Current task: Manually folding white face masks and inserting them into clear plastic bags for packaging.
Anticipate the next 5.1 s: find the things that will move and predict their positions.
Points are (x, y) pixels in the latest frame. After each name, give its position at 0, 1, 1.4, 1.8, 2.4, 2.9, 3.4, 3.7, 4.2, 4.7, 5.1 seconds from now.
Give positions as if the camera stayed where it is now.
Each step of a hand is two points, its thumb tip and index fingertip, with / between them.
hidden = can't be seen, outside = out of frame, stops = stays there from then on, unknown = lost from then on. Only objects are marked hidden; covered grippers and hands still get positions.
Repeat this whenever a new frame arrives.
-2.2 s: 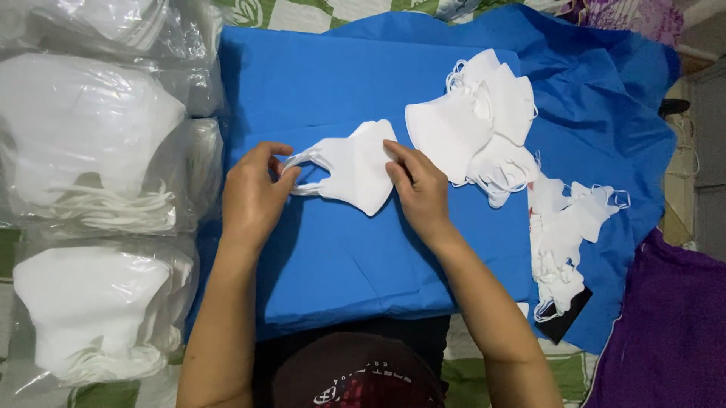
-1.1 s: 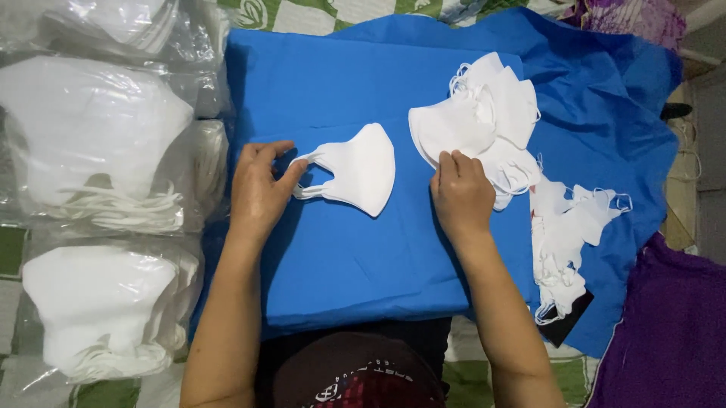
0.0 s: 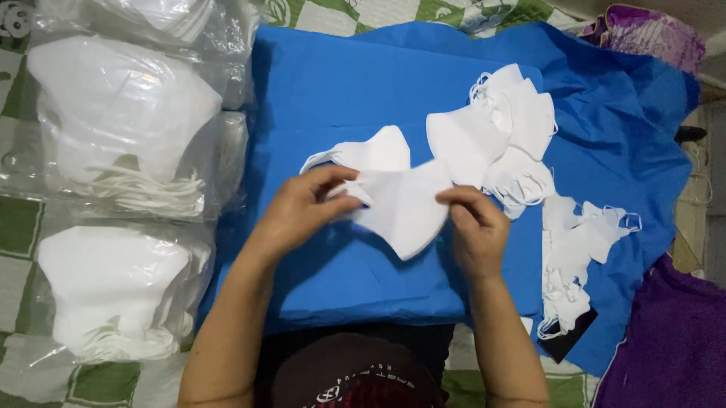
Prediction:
white face mask: (403, 206) (371, 165) (378, 167) (378, 167) (378, 167) (378, 167) (378, 167) (378, 167) (378, 167) hidden hidden
white face mask: (465, 141) (465, 141) (465, 141) (465, 141) (460, 137) (456, 150) (459, 154) (515, 164) (433, 241) (381, 179) (368, 168)
left hand: (358, 210)/(359, 181) (313, 173)/(313, 153) (317, 174)/(312, 153) (320, 173)/(309, 151) (319, 174)/(308, 151) (317, 175)/(306, 152) (316, 175)/(307, 153) (316, 174)/(307, 152) (414, 235)/(415, 211) (323, 168)/(319, 156) (315, 164)/(314, 146)
right hand: (450, 205)/(444, 199) (395, 158)/(402, 143) (432, 164)/(452, 144) (441, 164)/(446, 153) (457, 169)/(448, 141) (478, 167)/(477, 151) (475, 171)/(497, 150) (533, 176)/(563, 146) (450, 231)/(471, 155) (417, 176)/(419, 149) (398, 167)/(401, 143)

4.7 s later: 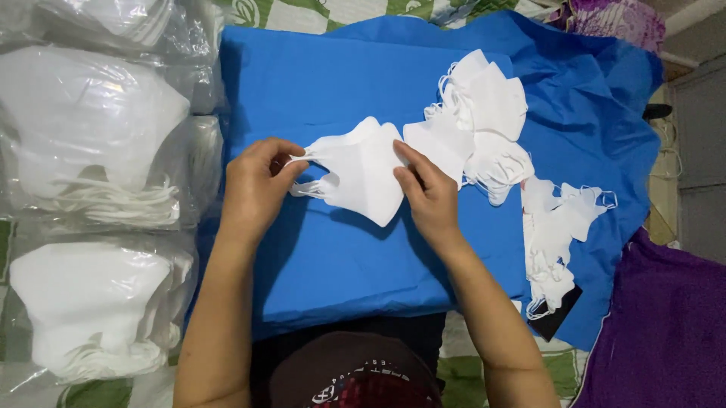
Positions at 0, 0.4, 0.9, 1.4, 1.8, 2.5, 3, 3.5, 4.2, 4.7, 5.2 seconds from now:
white face mask: (363, 173) (350, 164) (357, 159) (357, 159) (357, 159) (357, 159) hidden hidden hidden hidden hidden
white face mask: (439, 145) (439, 145) (439, 145) (438, 153) (440, 218) (371, 207) (367, 166) (382, 155) stops
white face mask: hidden (498, 102) (498, 102) (498, 102) (498, 102) (498, 102) (498, 102) (498, 102) (498, 110) (517, 134) (480, 189)
left hand: (305, 167)/(301, 155) (297, 163)/(295, 145) (313, 163)/(295, 143) (319, 166)/(300, 149) (342, 187)/(313, 134) (331, 205)/(325, 182) (305, 173)/(309, 157) (308, 178)/(311, 155) (307, 176)/(306, 160) (313, 183)/(310, 162) (384, 243)/(377, 189)
right hand: (399, 169)/(400, 142) (380, 161)/(382, 137) (441, 169)/(477, 148) (440, 181)/(474, 149) (467, 201)/(506, 169) (396, 200)/(418, 162) (377, 171)/(383, 142) (441, 181)/(446, 162) (494, 135)/(518, 116) (506, 165)/(515, 151) (437, 236)/(448, 251)

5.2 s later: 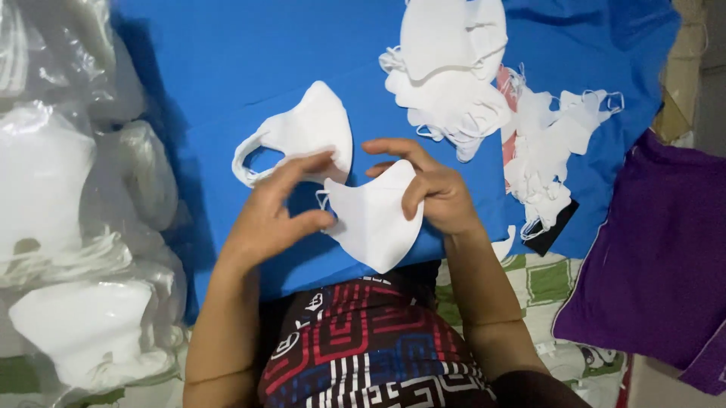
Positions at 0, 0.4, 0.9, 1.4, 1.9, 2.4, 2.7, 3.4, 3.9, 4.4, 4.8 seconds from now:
white face mask: (377, 215) (320, 186) (297, 148) (308, 133) (308, 133) (308, 133) (308, 133) hidden hidden hidden hidden
white face mask: (434, 36) (434, 36) (434, 36) (435, 38) (432, 37) (381, 221) (339, 176) (312, 143) stops
white face mask: (488, 28) (488, 28) (488, 28) (488, 28) (488, 28) (488, 28) (488, 28) (488, 28) (488, 28) (488, 28) (505, 35)
left hand: (334, 226)/(324, 160) (297, 190)/(283, 187) (258, 161)/(247, 135) (259, 167)/(247, 144) (263, 164)/(240, 130) (367, 209)/(362, 198) (318, 185)/(303, 174) (263, 162)/(251, 143) (262, 152)/(243, 127) (274, 163)/(259, 136) (279, 163)/(261, 135)
right hand: (394, 206)/(409, 219) (359, 189)/(357, 155) (345, 146)/(337, 118) (404, 108)/(411, 87) (459, 92)/(447, 77) (424, 182)/(417, 181) (381, 170)/(385, 132) (352, 142)/(340, 119) (459, 28)/(467, 1) (445, 23)/outside (443, 24)/outside

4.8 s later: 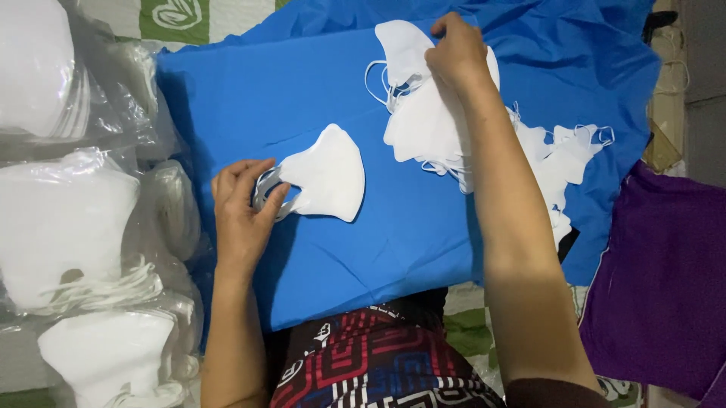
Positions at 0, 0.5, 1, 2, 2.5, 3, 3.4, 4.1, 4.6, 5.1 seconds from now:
white face mask: (405, 48) (408, 88) (414, 205) (414, 205) (414, 205) (401, 196) (406, 199) (399, 277) (388, 250) (337, 177)
white face mask: (490, 68) (425, 86) (472, 127) (330, 182) (323, 175) (331, 169) (331, 169) (331, 169) (331, 169) hidden
left hand: (290, 189)/(274, 164) (354, 183)/(297, 104) (399, 172)/(393, 139) (274, 182)/(267, 171) (273, 183)/(271, 169) (274, 176)/(255, 155) (360, 220)/(370, 203) (368, 227)/(378, 182) (372, 258)/(370, 248) (281, 191)/(277, 170)
right hand: (437, 57)/(435, 32) (452, 94)/(463, 77) (495, 143)/(519, 122) (376, 179)/(368, 157) (367, 174)/(352, 154) (393, 223)/(400, 197) (403, 219)/(404, 216) (440, 256)/(435, 258) (439, 237)/(427, 234) (371, 182)/(364, 160)

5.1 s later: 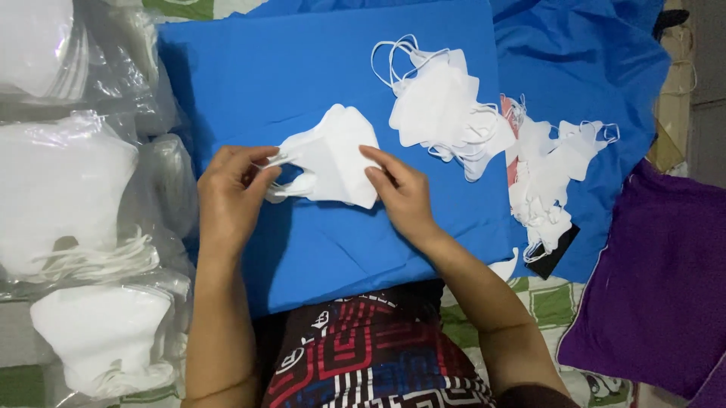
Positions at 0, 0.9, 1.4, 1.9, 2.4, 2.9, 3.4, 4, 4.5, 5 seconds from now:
white face mask: (436, 100) (436, 100) (432, 93) (415, 96) (457, 116) (380, 164) (331, 154) stops
white face mask: hidden hidden hidden hidden (434, 89) (434, 89) (434, 89) (434, 89) (418, 105) (440, 96)
left hand: (279, 173)/(276, 151) (281, 168)/(255, 141) (280, 164)/(262, 142) (279, 169)/(263, 146) (301, 177)/(280, 142) (316, 181)/(310, 172) (272, 151)/(267, 144) (278, 165)/(266, 145) (268, 163)/(247, 140) (274, 163)/(241, 132)
right hand: (372, 168)/(366, 145) (427, 136)/(433, 117) (407, 133)/(409, 114) (421, 110)/(405, 98) (478, 101)/(468, 96) (421, 158)/(429, 120) (365, 151)/(357, 128) (401, 124)/(395, 108) (432, 89)/(415, 72) (452, 94)/(453, 89)

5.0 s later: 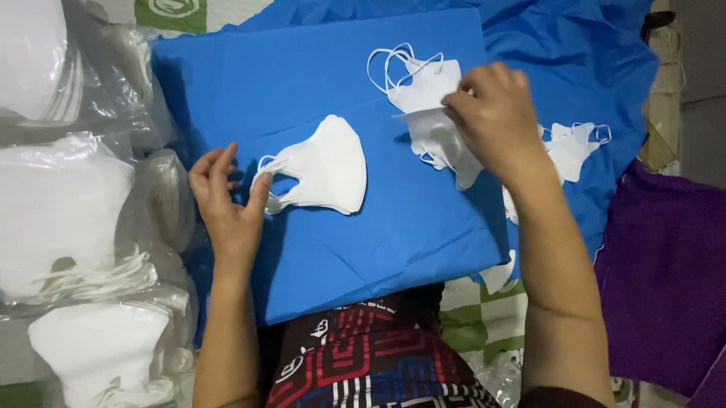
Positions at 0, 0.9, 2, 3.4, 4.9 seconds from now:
white face mask: (431, 110) (333, 172) (334, 156) (334, 156) hidden
white face mask: (463, 159) (463, 159) (468, 144) (364, 194) (330, 160)
left hand: (271, 176)/(238, 147) (269, 178)/(261, 170) (271, 169)/(252, 146) (323, 217)/(317, 198) (336, 178)/(328, 152)
right hand: (446, 104)/(447, 99) (371, 169)/(364, 145) (481, 142)/(495, 112) (390, 199)/(387, 184) (353, 170)/(352, 149)

